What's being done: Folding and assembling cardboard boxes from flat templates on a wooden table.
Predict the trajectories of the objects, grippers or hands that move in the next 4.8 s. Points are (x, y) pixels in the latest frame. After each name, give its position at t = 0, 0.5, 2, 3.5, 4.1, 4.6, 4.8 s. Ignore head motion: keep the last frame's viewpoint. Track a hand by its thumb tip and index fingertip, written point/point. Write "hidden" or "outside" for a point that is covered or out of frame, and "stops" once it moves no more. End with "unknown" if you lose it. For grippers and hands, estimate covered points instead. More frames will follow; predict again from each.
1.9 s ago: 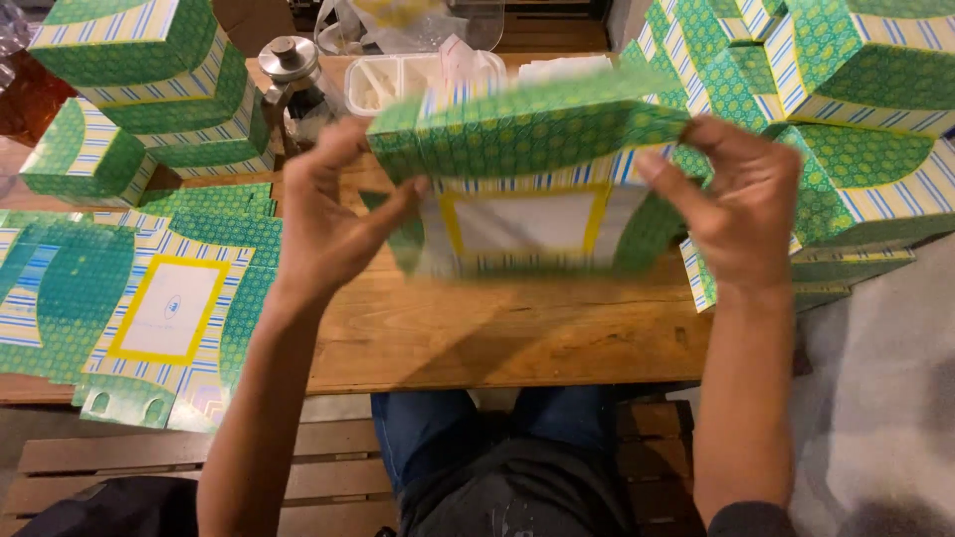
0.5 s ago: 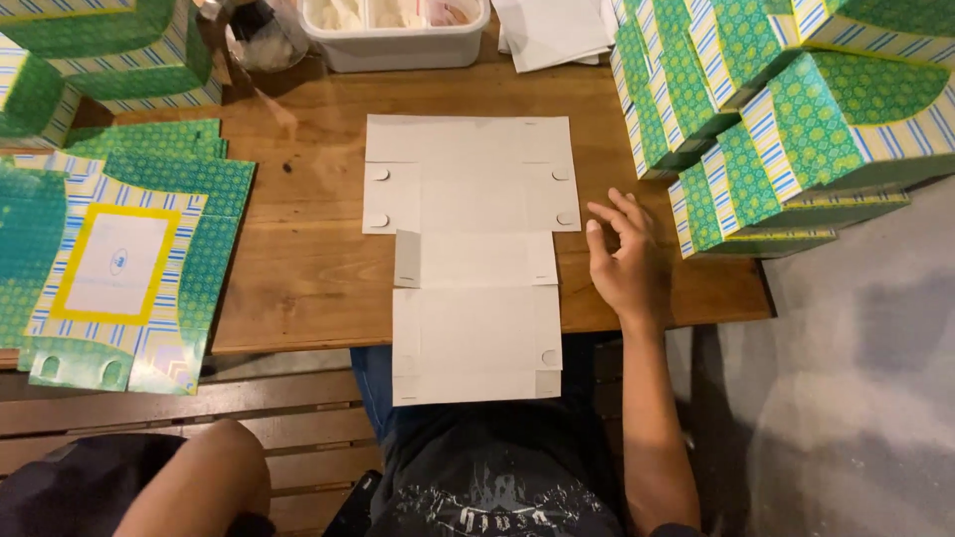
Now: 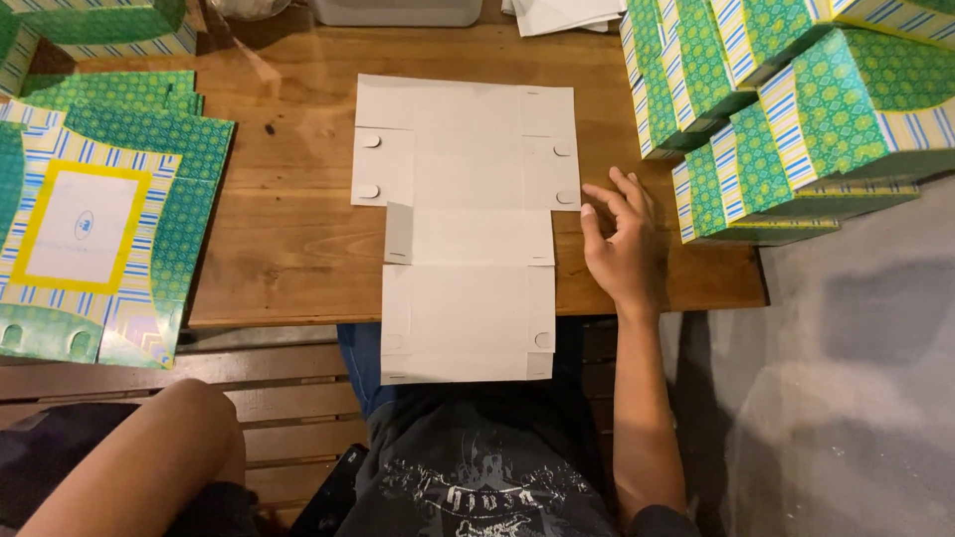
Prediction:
left hand: (455, 283)/(451, 253) (466, 298)/(447, 257) (498, 214)/(484, 175) stops
right hand: (587, 209)/(584, 188) (584, 206)/(583, 184) (509, 215)/(505, 180) (501, 228)/(516, 186) (503, 193)/(512, 161) (496, 154)/(512, 124) (497, 185)/(512, 149)

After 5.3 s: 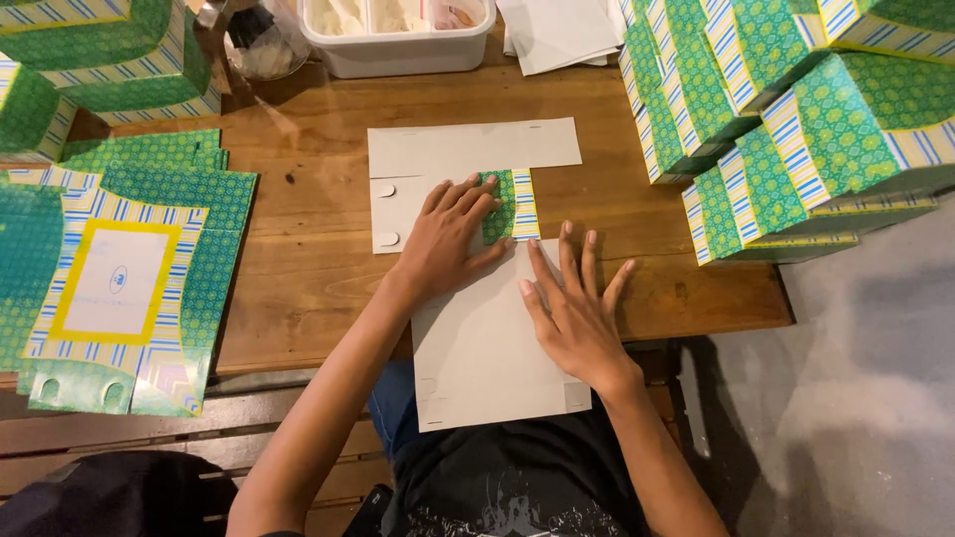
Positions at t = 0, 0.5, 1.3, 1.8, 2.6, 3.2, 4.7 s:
left hand: (510, 245)/(497, 212) (508, 244)/(498, 208) (451, 224)/(402, 172) (443, 244)/(374, 203) (455, 233)/(458, 211) (496, 285)/(466, 225) (502, 302)/(457, 231)
right hand: (522, 282)/(530, 242) (506, 194)/(517, 163) (513, 262)/(521, 219) (471, 271)/(478, 224) (484, 210)/(477, 181) (472, 221)/(478, 174) (473, 224)/(480, 175)

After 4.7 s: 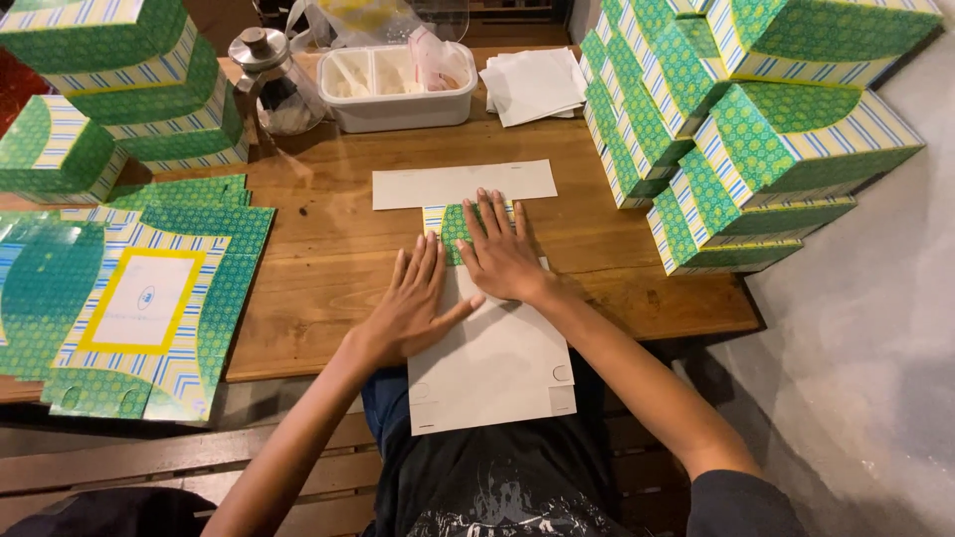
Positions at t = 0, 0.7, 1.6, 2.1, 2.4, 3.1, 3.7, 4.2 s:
green patterned cardboard box template: (479, 288) (478, 288) (478, 289) (479, 289) (478, 287) (480, 286) (483, 289) (503, 266)
left hand: (484, 303)/(444, 248) (470, 232)/(437, 192) (479, 306)/(444, 247) (470, 246)/(436, 201) (476, 275)/(439, 226) (468, 234)/(447, 195) (428, 184)/(423, 179) (393, 170)/(411, 165)
right hand: (459, 244)/(464, 204) (466, 248)/(464, 203) (458, 243)/(463, 203) (460, 245)/(463, 202) (458, 244)/(465, 203) (459, 233)/(479, 193) (466, 229)/(471, 226) (509, 192)/(513, 203)

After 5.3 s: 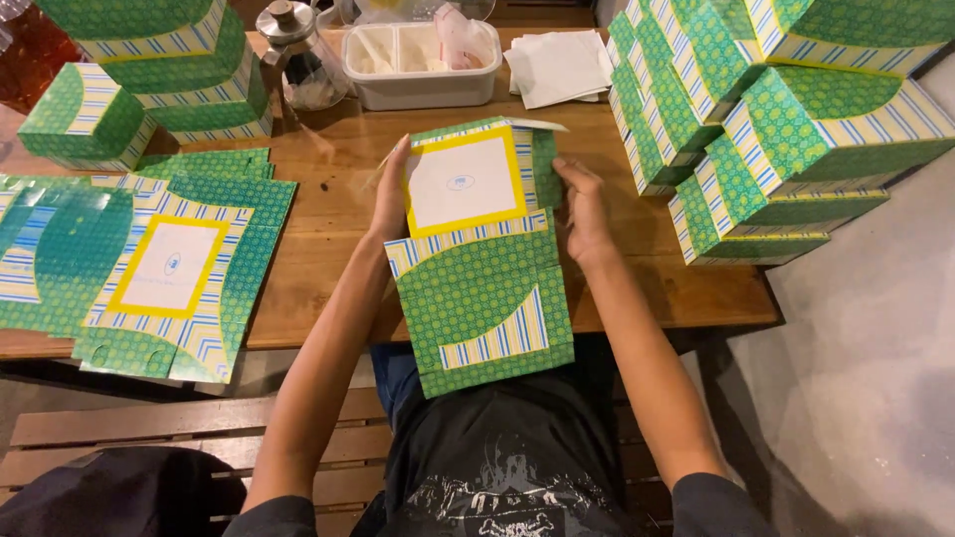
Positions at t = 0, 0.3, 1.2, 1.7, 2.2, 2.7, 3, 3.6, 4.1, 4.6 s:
left hand: (417, 137)/(442, 149) (414, 129)/(426, 148) (489, 217)/(482, 184) (494, 222)/(497, 182) (498, 227)/(503, 195) stops
right hand: (555, 159)/(549, 164) (559, 161)/(555, 167) (558, 158)/(541, 162) (505, 220)/(508, 181) (504, 249)/(513, 211) (493, 195)/(513, 164) (492, 167)/(510, 143) (506, 238)/(515, 202) (501, 202)/(514, 175) (499, 184)/(515, 153)

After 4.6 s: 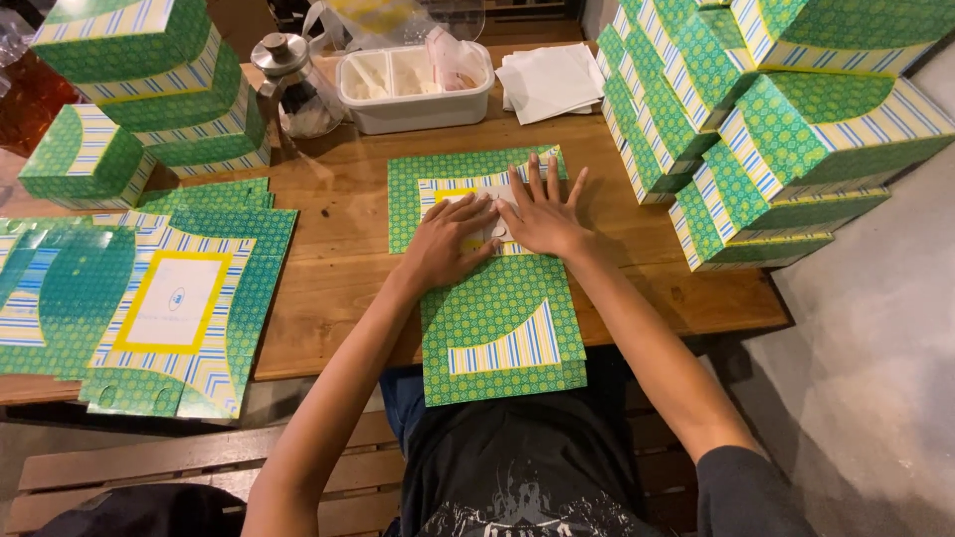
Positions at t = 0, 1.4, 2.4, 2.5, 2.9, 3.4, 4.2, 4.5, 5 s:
left hand: (500, 244)/(503, 208) (499, 250)/(500, 209) (442, 217)/(387, 198) (445, 222)/(395, 200) (439, 208)/(402, 178) (454, 181)/(465, 181) (485, 274)/(469, 245) (486, 261)/(466, 231) (490, 214)/(462, 190)
right hand: (498, 201)/(512, 169) (504, 216)/(512, 184) (492, 225)/(488, 204) (487, 233)/(491, 206) (489, 232)/(492, 205) (495, 206)/(492, 181) (480, 236)/(479, 199) stops

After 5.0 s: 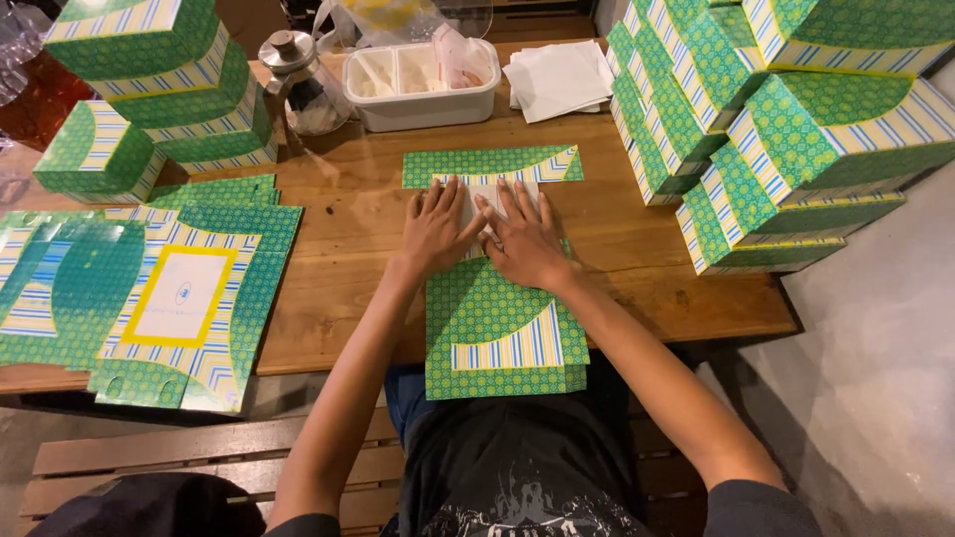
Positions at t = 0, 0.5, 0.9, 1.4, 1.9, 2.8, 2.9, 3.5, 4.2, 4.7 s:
green patterned cardboard box template: (500, 268) (502, 271) (500, 273) (498, 271) (499, 271) (500, 272) (499, 271) (500, 272) (475, 249) (363, 113)
left hand: (490, 214)/(463, 189) (512, 294)/(474, 251) (506, 276)/(467, 234) (494, 217)/(460, 184) (506, 274)/(471, 231) (507, 267)/(467, 220) (502, 251)/(465, 211) (493, 248)/(465, 205) (437, 195)/(441, 204) (313, 49)/(325, 31)
right hand: (481, 237)/(477, 199) (480, 236)/(477, 199) (478, 241)/(476, 201) (481, 237)/(475, 198) (477, 240)/(477, 201) (480, 240)/(477, 201) (480, 242)/(477, 201) (489, 223)/(483, 196) (568, 187)/(563, 146) (567, 189)/(552, 167)

